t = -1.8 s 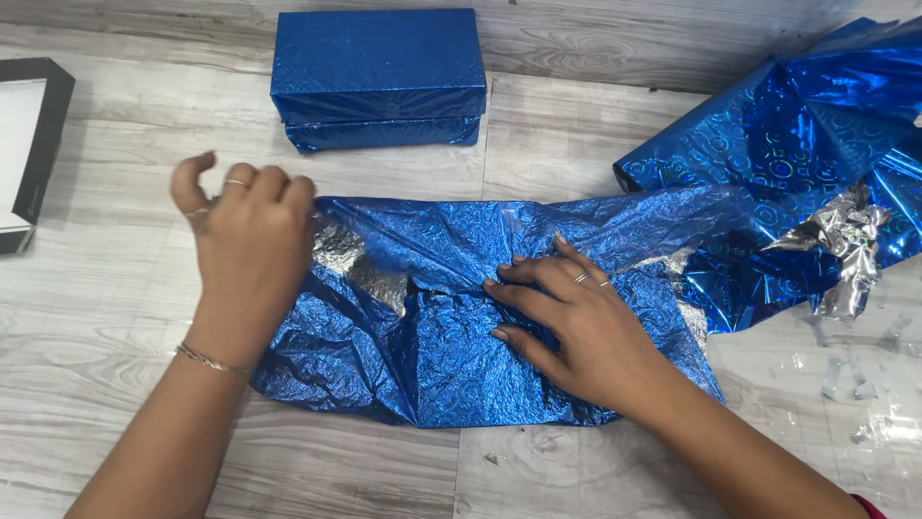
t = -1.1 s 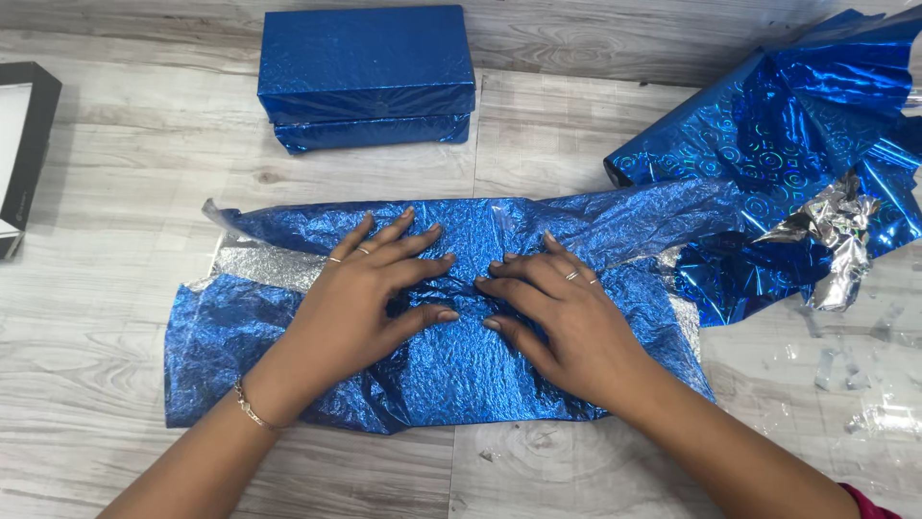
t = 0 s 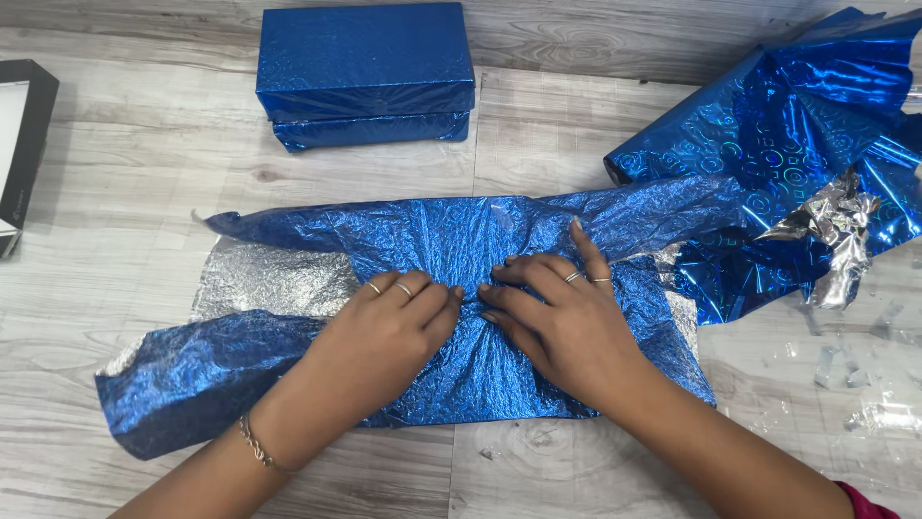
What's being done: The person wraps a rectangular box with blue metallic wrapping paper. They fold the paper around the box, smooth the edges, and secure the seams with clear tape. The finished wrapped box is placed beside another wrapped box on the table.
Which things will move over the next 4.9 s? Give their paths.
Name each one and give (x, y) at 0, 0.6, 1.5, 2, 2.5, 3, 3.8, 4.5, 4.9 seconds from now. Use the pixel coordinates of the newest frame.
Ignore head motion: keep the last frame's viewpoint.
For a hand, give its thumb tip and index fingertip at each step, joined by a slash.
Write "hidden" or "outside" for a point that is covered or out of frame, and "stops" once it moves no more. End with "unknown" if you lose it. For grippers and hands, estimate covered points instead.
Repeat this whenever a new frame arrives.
box in crinkled blue foil paper: (464, 307) (465, 305) (505, 316) (535, 314) (538, 297) (547, 333) (534, 331) (511, 330) (512, 330)
left hand: (434, 327)/(450, 298) (431, 333)/(452, 294) (518, 389)/(503, 318) (508, 332)/(554, 285) (512, 326)/(550, 249) (536, 353)/(517, 280) (529, 349)/(503, 294) (453, 326)/(443, 288) (407, 211)/(417, 191)
right hand: (493, 324)/(487, 299) (491, 325)/(487, 303) (582, 250)/(519, 216) (579, 335)/(578, 276) (584, 315)/(551, 266) (578, 330)/(534, 299) (551, 340)/(576, 330) (551, 338)/(526, 316) (554, 338)/(529, 317)

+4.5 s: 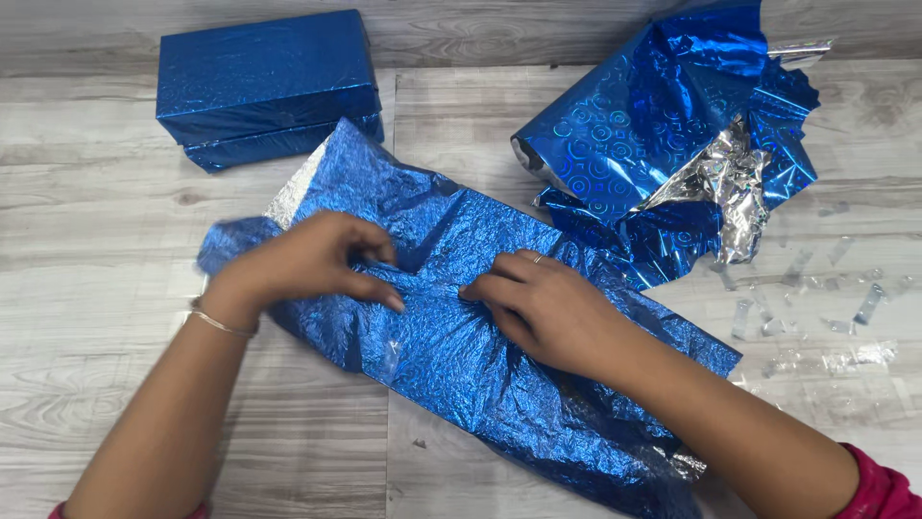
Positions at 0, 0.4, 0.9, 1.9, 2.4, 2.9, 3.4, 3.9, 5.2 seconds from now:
box in crinkled blue foil paper: (454, 310) (454, 310) (470, 303) (474, 303) (474, 303) (475, 302) (481, 304) (491, 312) (489, 307)
clear tape piece: hidden hidden hidden (829, 340) (829, 340) (813, 346) (794, 322) (486, 278) hidden
left hand: (397, 313)/(386, 277) (333, 205)/(341, 184) (496, 393)/(461, 291) (474, 392)/(479, 301) (473, 393)/(478, 302) (474, 390)/(477, 300) (490, 391)/(506, 308) (513, 397)/(520, 314) (495, 398)/(510, 313)
right hand: (492, 312)/(465, 295) (495, 313)/(468, 295) (490, 312)/(475, 289) (842, 344)/(836, 341) (813, 352)/(820, 349) (810, 361)/(823, 341) (809, 345)/(808, 309) (507, 295)/(491, 266) (651, 238)/(674, 237)

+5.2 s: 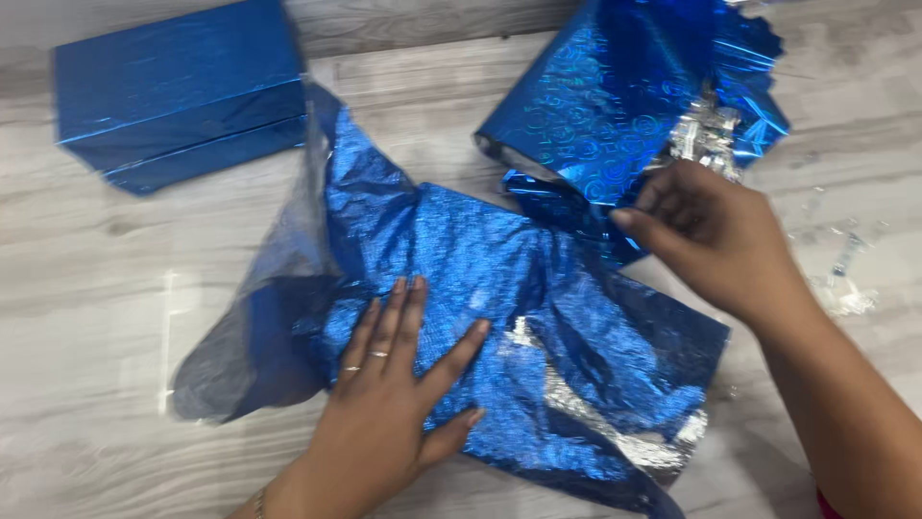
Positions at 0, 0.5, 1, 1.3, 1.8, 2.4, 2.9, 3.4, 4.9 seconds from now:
box in crinkled blue foil paper: (461, 317) (439, 319) (458, 317) (467, 315) (484, 342) (477, 338) (476, 339) (478, 340) (474, 325)
clear tape piece: hidden (740, 268) (762, 283) (595, 291) (428, 292) (422, 283) (422, 289) (423, 285) (414, 278)
left hand: (479, 412)/(483, 322) (453, 423)/(467, 333) (469, 416)/(479, 325) (485, 421)/(491, 328) (497, 421)/(498, 331) (498, 421)/(496, 329) (498, 424)/(496, 331) (497, 420)/(495, 328) (444, 412)/(483, 330)
right hand: (624, 221)/(648, 216) (748, 270)/(741, 247) (770, 286)/(771, 270) (623, 302)/(620, 256) (444, 298)/(446, 281) (436, 293)/(437, 281) (437, 299)/(438, 282) (433, 309)/(440, 254) (526, 296)/(515, 277)

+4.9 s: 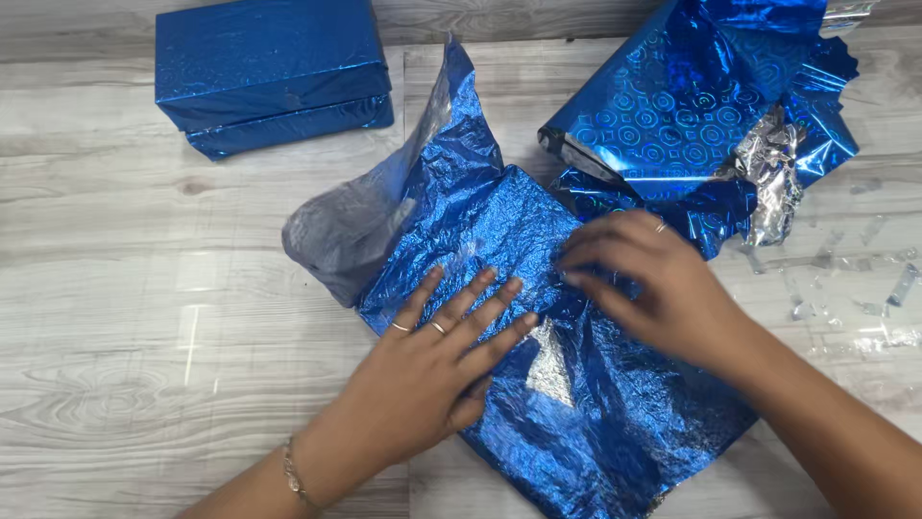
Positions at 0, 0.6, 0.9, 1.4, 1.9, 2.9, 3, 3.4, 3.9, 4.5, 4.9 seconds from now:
box in crinkled blue foil paper: (519, 310) (527, 323) (527, 323) (490, 315) (451, 343) (516, 244) (518, 256) (517, 239) (514, 237) (506, 242) (502, 245)
left hand: (480, 392)/(529, 315) (517, 435)/(545, 328) (515, 313)/(545, 241) (513, 276)/(540, 206) (440, 301)/(366, 236) (438, 244)/(403, 143) (452, 261)/(429, 160) (449, 162)/(435, 134) (584, 306)/(601, 269) (581, 313)/(584, 283) (575, 307)/(590, 260)
right hand: (575, 286)/(567, 266) (553, 306)/(555, 270) (552, 309)/(554, 272) (548, 307)/(546, 270) (588, 432)/(605, 410) (621, 257)/(665, 165) (613, 262)/(645, 197) (598, 256)/(613, 228) (637, 215)/(644, 182) (619, 268)/(593, 251) (739, 219)/(714, 135)

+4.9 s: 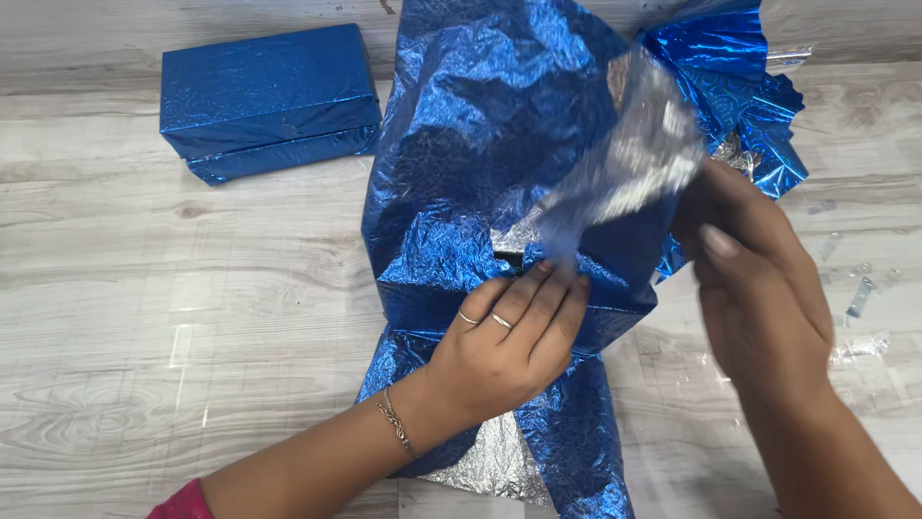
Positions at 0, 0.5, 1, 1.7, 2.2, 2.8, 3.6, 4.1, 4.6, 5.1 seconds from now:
box in crinkled blue foil paper: (493, 271) (493, 262) (494, 260) (490, 261) (498, 263) (488, 263) (469, 279) (486, 288) stops
left hand: (561, 327)/(573, 283) (580, 335)/(582, 273) (581, 334)/(592, 273) (572, 317)/(587, 264) (587, 326)/(587, 272) (587, 339)/(588, 270) (551, 236)/(537, 195) (455, 143)/(461, 129) (427, 291)/(420, 280) (451, 251)/(409, 255)
right hand: (698, 243)/(673, 172) (607, 305)/(612, 261) (732, 167)/(705, 107) (782, 36)/outside (608, 291)/(676, 206) (624, 273)/(685, 194) (525, 349)/(581, 230) (527, 327)/(577, 234) (527, 324)/(577, 236) (509, 331)/(531, 277)

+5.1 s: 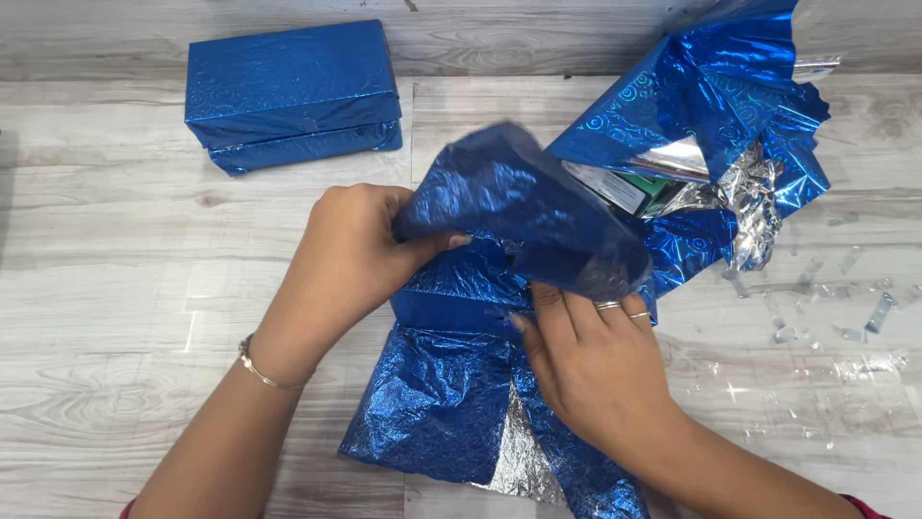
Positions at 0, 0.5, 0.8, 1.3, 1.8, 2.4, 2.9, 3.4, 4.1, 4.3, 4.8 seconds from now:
box in crinkled blue foil paper: (490, 285) (488, 285) (492, 285) (488, 287) (481, 275) (473, 265) (469, 257) (474, 266) stops
left hand: (462, 245)/(420, 247) (433, 200)/(420, 194) (464, 195)/(387, 108) (442, 271)/(382, 276) (430, 257)/(376, 312) (398, 197)/(360, 99) (197, 102)/(186, 39) (398, 322)/(396, 292) (461, 219)/(401, 98) (413, 212)/(336, 72) (238, 73)/(202, 49)
right hand: (517, 327)/(541, 274) (492, 358)/(480, 279) (493, 354)/(475, 281) (509, 321)/(529, 259) (520, 299)/(497, 259) (442, 368)/(438, 281) (437, 360)/(424, 257) (419, 388)/(433, 283) (404, 346)/(437, 281) (395, 380)/(415, 276) (399, 383)/(403, 277)

